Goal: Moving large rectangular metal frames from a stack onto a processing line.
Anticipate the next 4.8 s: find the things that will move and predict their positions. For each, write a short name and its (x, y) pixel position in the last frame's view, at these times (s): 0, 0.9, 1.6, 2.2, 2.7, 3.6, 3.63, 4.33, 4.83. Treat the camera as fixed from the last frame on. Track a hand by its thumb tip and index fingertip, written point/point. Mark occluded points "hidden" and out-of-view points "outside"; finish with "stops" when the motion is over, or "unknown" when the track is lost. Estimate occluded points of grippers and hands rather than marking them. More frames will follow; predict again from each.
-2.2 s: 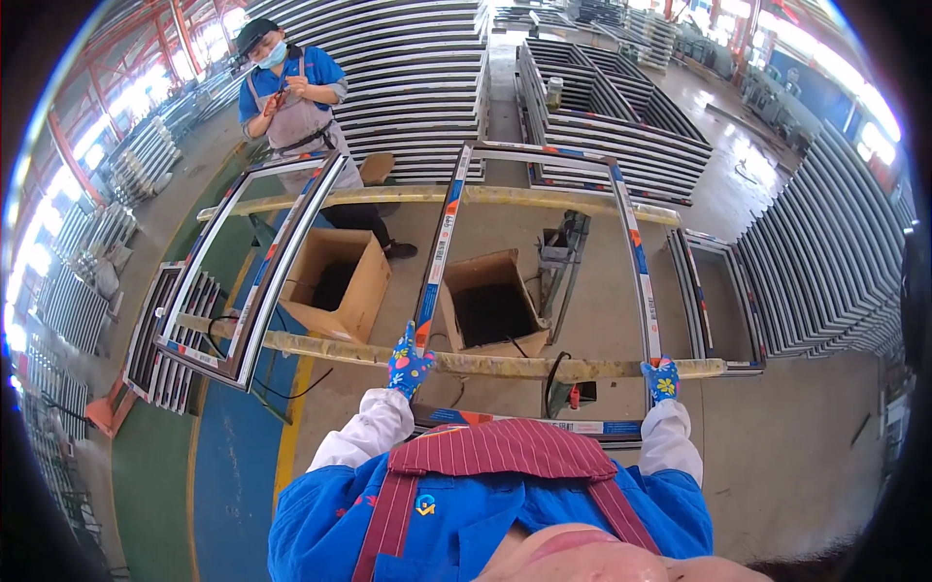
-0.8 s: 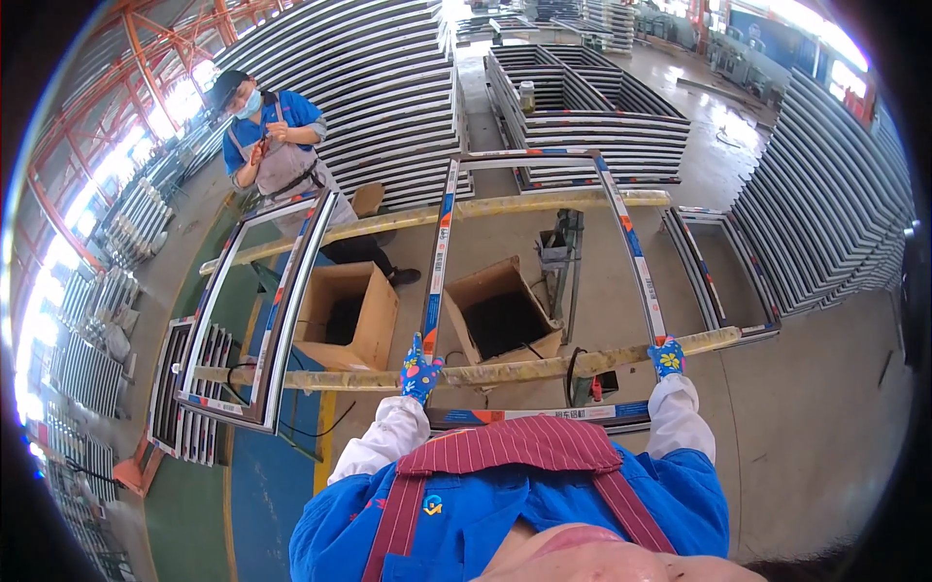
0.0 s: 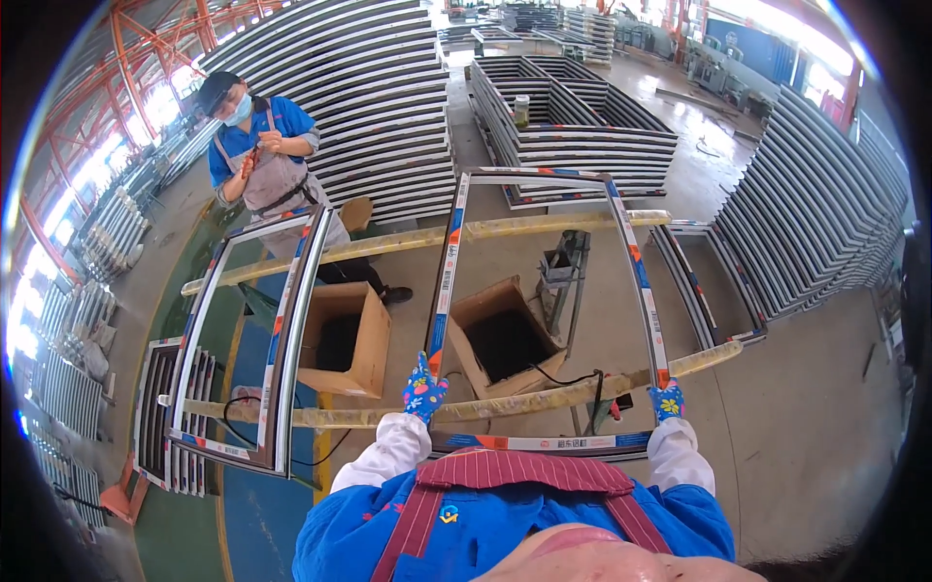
large rectangular metal window frame: (543, 298) (541, 280) (539, 276) (536, 273) stops
left hand: (445, 384)/(418, 354) (460, 308)/(436, 296) (456, 315)/(436, 299) (457, 320)/(437, 306) (456, 322)/(430, 308) (455, 321)/(432, 317) (455, 321)/(433, 316) (459, 318)/(430, 315) (460, 315)/(430, 314)
right hand: (653, 389)/(667, 385) (662, 378)/(675, 364) (660, 374)/(672, 362) (664, 357)/(676, 342) (660, 341)/(673, 327) (659, 341)/(670, 331) (659, 341)/(670, 331) (663, 344)/(671, 334) (658, 328)/(668, 321)

